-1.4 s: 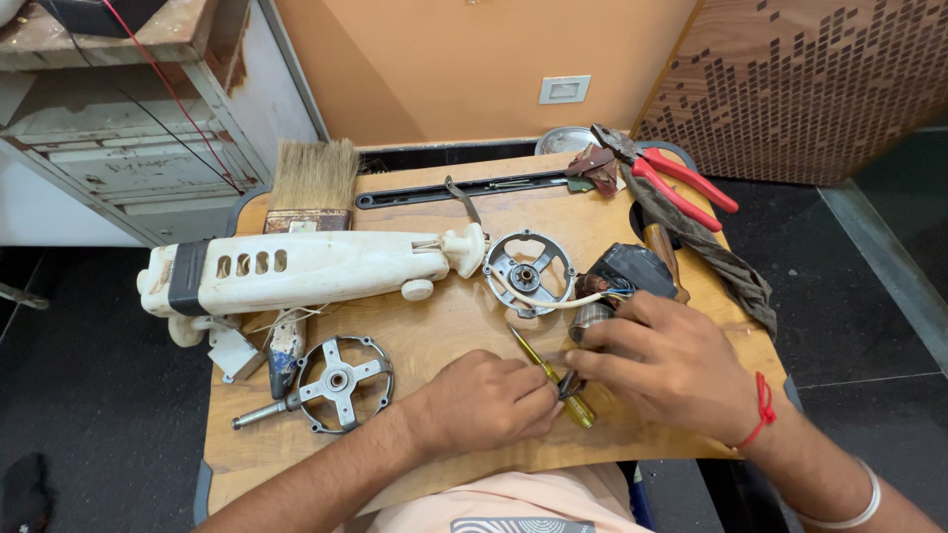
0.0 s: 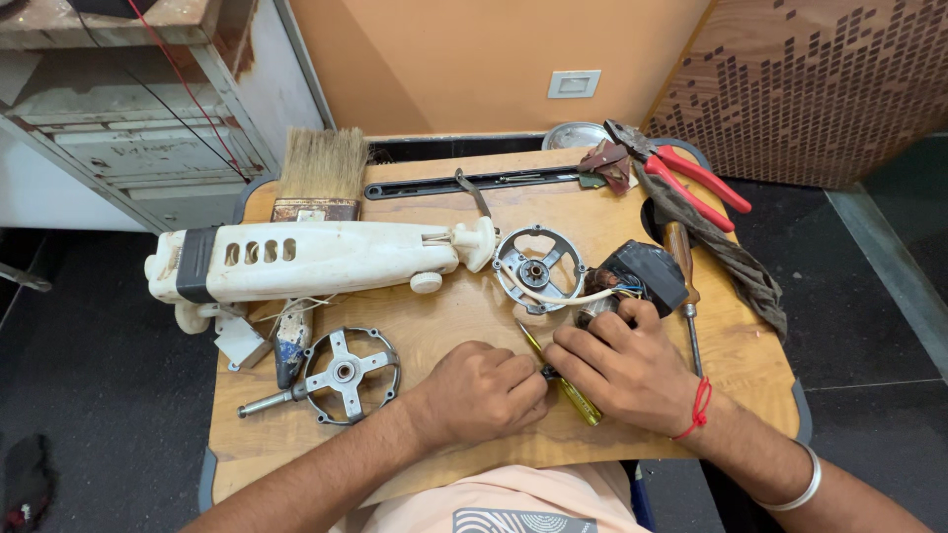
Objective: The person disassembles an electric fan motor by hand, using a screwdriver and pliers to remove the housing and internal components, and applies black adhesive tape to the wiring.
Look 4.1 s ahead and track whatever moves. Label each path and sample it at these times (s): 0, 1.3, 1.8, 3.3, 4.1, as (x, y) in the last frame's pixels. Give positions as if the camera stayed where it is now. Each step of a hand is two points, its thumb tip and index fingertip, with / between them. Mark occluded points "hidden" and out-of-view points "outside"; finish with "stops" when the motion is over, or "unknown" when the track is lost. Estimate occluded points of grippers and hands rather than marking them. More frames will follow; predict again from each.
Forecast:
metal rotor on a shaft: (595, 309) (589, 326) (543, 361) (414, 177) (432, 212)
strip of black adhesive tape: (551, 372) (578, 384) stops
left hand: (540, 394)/(515, 393) (554, 368)/(532, 355) (511, 393)/(491, 398) (389, 206)/(380, 198) (419, 186)/(402, 179)
right hand: (573, 370)/(552, 344) (655, 297)/(682, 260) (613, 321)/(635, 259) (608, 324)/(629, 264) (699, 263)/(692, 247)

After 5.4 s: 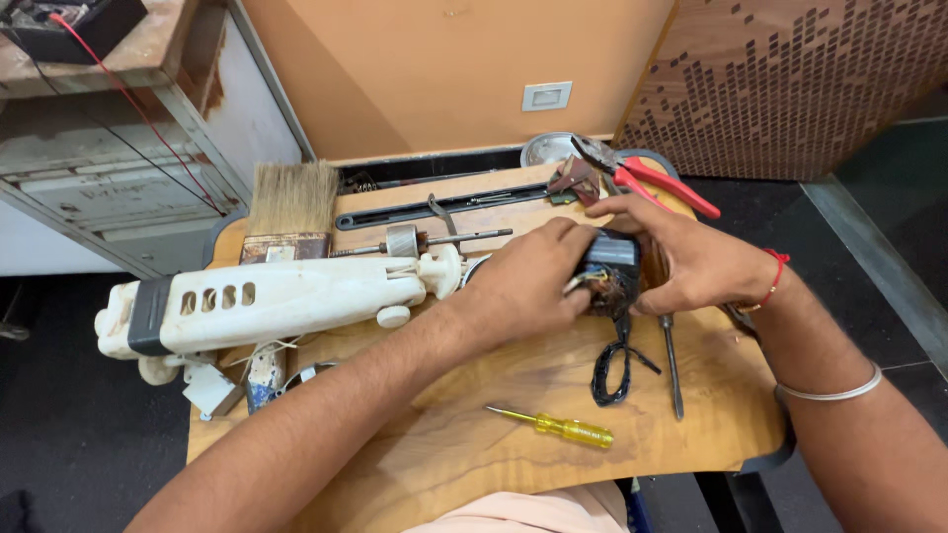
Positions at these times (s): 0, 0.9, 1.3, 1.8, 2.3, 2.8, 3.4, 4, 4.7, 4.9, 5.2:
black motor stator with copper windings and wires: (607, 269) (588, 244) (603, 237) (608, 247) (614, 262) (603, 280) (603, 283) (599, 280) (582, 282) (588, 285) (584, 296)
strip of black adhesive tape: (612, 370) (640, 342) (616, 389) (567, 398) (620, 364) (595, 356) (567, 351) (550, 321) (582, 270) (595, 257) (601, 261)
round metal motor housing cover: (474, 272) (474, 272) (474, 272) (474, 272) (474, 272) (508, 314) (503, 328) stops
left hand: (582, 289)/(589, 224) (571, 238)/(550, 221) (582, 226)/(552, 224) (602, 244)/(565, 207) (612, 301)/(582, 232) (554, 297)/(559, 285) (574, 281)/(555, 297) (560, 279)/(554, 272) (581, 242)/(579, 224) (583, 242)/(578, 221) (597, 309)/(591, 238)
right hand: (641, 307)/(584, 216) (631, 302)/(644, 301) (599, 337)/(614, 335) (545, 364)/(562, 363) (616, 348)/(624, 334) (595, 353)/(603, 337) (556, 332)/(581, 325) (575, 331)/(584, 325) (558, 284)/(593, 263) (579, 258)/(596, 253) (596, 256)/(596, 259)

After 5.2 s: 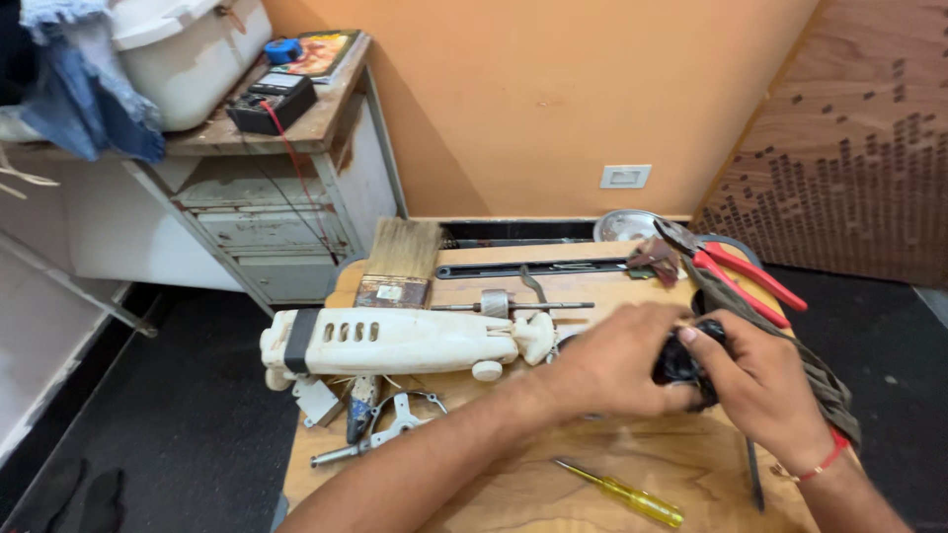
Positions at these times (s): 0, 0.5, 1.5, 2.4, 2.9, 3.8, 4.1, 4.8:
black motor stator with copper windings and wires: (678, 373) (693, 370) (701, 367) (702, 364) (698, 370) (710, 365) stops
strip of black adhesive tape: (696, 341) (753, 350) (826, 338) (748, 257) (749, 278) (833, 280) (886, 285) outside
left hand: (693, 388)/(688, 318) (700, 412)/(694, 334) (704, 410)/(698, 328) (689, 417)/(660, 409) (667, 388)/(700, 327) (678, 373)/(723, 320) stops
right hand: (690, 336)/(688, 338) (759, 332)/(746, 337) (810, 324)/(802, 334) (743, 233)/(747, 253) (750, 256)/(748, 278) (820, 270)/(827, 289) (866, 279)/(873, 306) (942, 312)/outside

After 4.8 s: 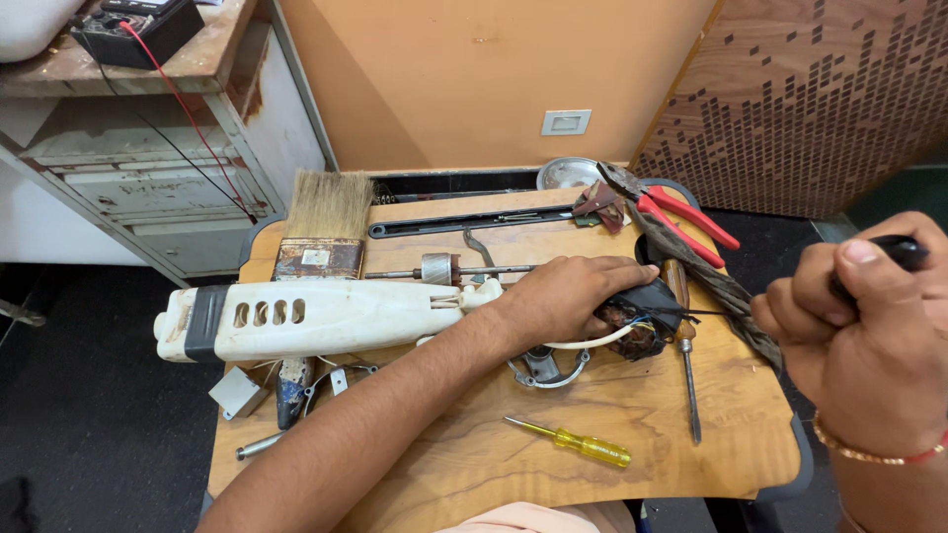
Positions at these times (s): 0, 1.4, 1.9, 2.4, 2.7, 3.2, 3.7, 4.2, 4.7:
strip of black adhesive tape: (889, 255) (701, 338) (682, 289) (707, 296) (704, 299) (668, 214) (605, 303) (651, 322) (696, 341)
left hand: (615, 325)/(653, 271) (601, 322)/(643, 280) (631, 332)/(646, 314) (632, 324)/(644, 313) (632, 323)/(645, 314) (591, 348)/(595, 333) (585, 352)/(592, 338) (597, 360)/(587, 340) (579, 354)/(592, 315)
right hand: (854, 249)/(865, 267) (679, 347)/(688, 314) (676, 305)/(666, 319) (700, 299)/(696, 314) (679, 319)/(692, 304) (647, 221)/(642, 200) (611, 306)/(610, 294) (622, 384)/(637, 352) (716, 343)/(718, 316)

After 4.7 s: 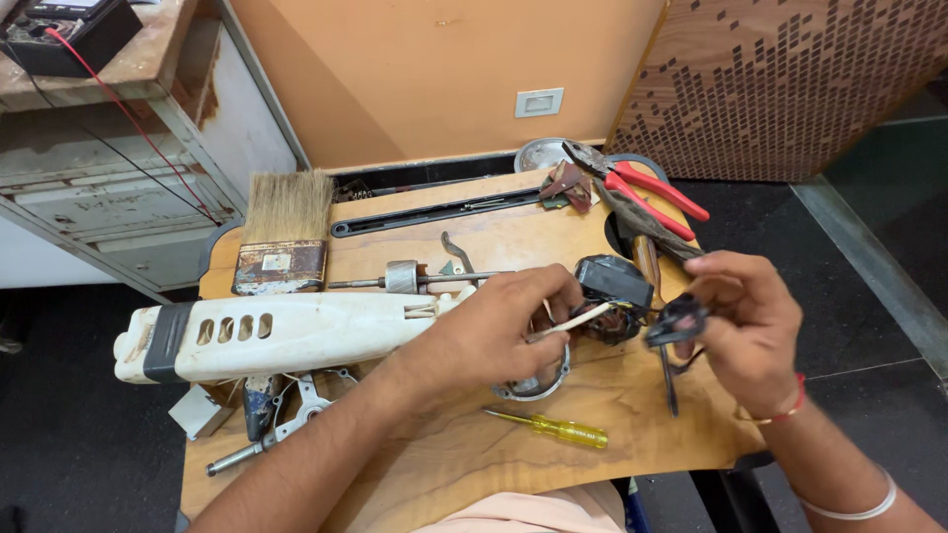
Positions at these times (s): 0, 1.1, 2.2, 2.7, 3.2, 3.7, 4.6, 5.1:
black motor stator with copper windings and wires: (610, 295) (635, 305) (633, 275) (636, 295) (635, 298) (639, 299) (650, 293) (645, 304)
strip of black adhesive tape: (677, 321) (729, 346) (680, 408) (721, 277) (830, 162) (753, 319) (832, 283) (871, 264)
left hand: (558, 343)/(570, 303) (623, 330)/(651, 271) (622, 263)/(628, 224) (669, 317)/(650, 261) (641, 334)/(640, 288) (636, 303)/(631, 278) (662, 339)/(673, 281) (661, 302)/(662, 281)
right hand: (698, 322)/(697, 295) (701, 356)/(712, 337) (691, 424)/(705, 418) (740, 258)/(752, 271) (909, 113)/(863, 162) (710, 341)/(734, 299) (760, 321)/(777, 327) (809, 256)/(828, 268)

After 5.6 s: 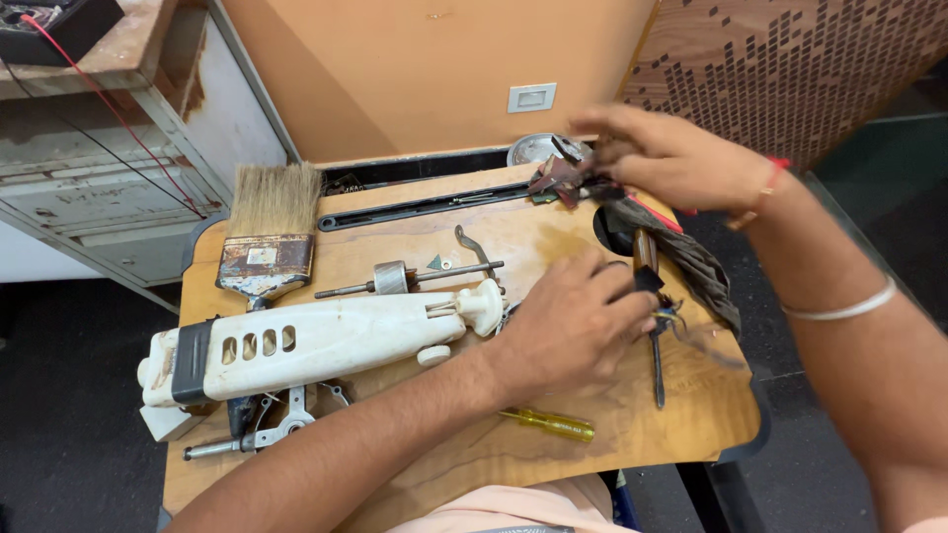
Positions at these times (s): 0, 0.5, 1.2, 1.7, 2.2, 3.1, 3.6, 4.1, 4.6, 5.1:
black motor stator with copper windings and wires: (640, 296) (625, 301) (619, 294) (619, 301) (619, 301) (619, 301) (619, 301) (621, 301) (620, 302) (626, 270)
strip of black adhesive tape: (595, 188) (533, 207) stops
left hand: (647, 333)/(645, 310) (607, 379)/(623, 354) (607, 382)/(593, 356) (584, 371)/(584, 356) (566, 385)/(571, 377) (567, 382)/(581, 363) (610, 387)/(647, 355) (595, 326)/(578, 277) (611, 343)/(570, 300) (620, 265)/(598, 231)
right hand: (616, 162)/(577, 128) (654, 278)/(653, 260) (697, 355)/(702, 345) (729, 378)/(731, 364) (687, 348)/(685, 331) (734, 391)/(750, 390) (712, 379)/(682, 366) (679, 298)/(657, 257) (647, 324)/(614, 268) (640, 292)/(649, 256)

